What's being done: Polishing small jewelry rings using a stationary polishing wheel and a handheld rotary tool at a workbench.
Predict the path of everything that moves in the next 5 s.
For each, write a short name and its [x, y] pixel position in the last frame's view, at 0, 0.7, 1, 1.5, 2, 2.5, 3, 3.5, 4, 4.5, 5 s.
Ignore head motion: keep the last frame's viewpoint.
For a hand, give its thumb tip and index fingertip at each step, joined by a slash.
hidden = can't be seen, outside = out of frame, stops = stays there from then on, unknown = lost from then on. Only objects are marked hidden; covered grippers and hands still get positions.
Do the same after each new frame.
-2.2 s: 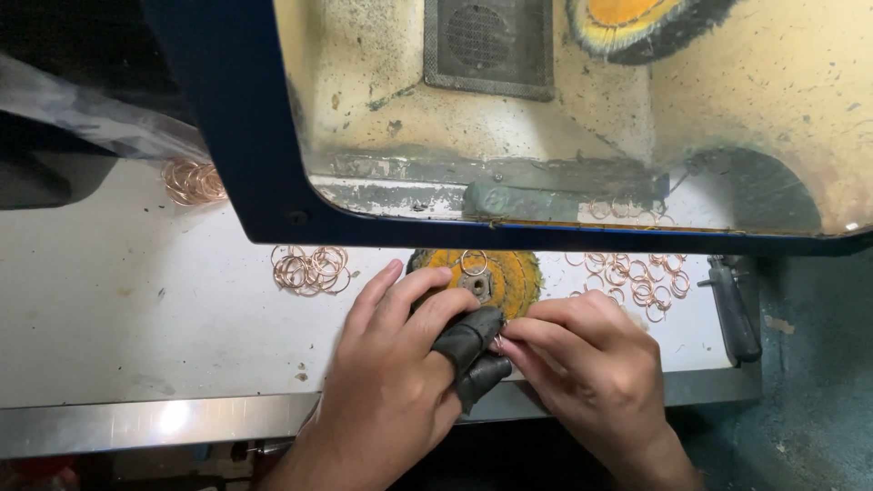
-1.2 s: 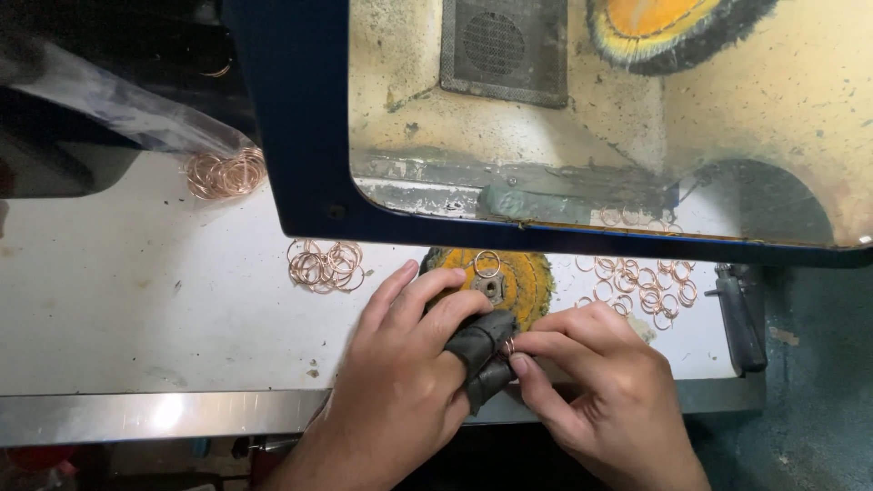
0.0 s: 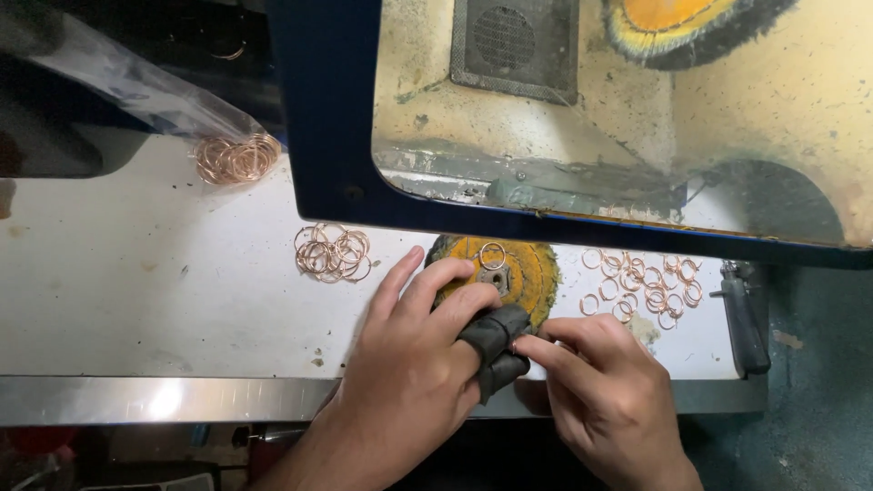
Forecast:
gray rotary handpiece with small buffing wheel: hidden hidden hidden hidden [460, 442] [624, 380] [604, 290] [627, 304] [636, 347] [592, 347] [590, 342]
left hand: [490, 356]/[492, 340] [479, 369]/[491, 352] [475, 372]/[481, 360] [511, 363]/[496, 346] [512, 355]/[502, 350] [505, 364]/[492, 356] [530, 322]/[529, 311] [561, 357]/[554, 318] [512, 365]/[511, 343] [479, 370]/[497, 350] [485, 367]/[498, 349]
right hand: [549, 358]/[519, 343] [558, 341]/[526, 339] [560, 425]/[549, 406] unknown

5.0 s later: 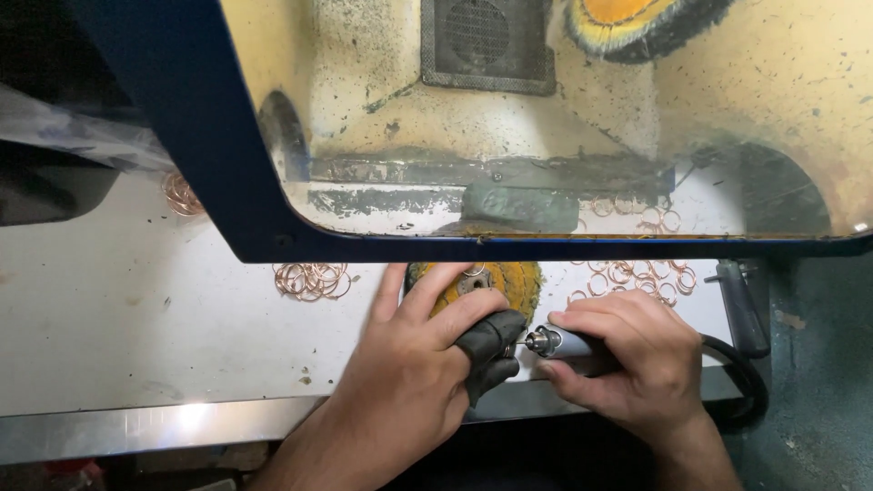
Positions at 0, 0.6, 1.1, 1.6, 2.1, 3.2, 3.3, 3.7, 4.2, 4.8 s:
left hand: [467, 376]/[479, 357] [462, 377]/[474, 363] [460, 382]/[476, 363] [463, 381]/[467, 372] [467, 374]/[477, 360] [472, 375]/[489, 353] [467, 379]/[485, 356] [470, 374]/[485, 356] [469, 373]/[492, 349] [470, 373]/[485, 355]

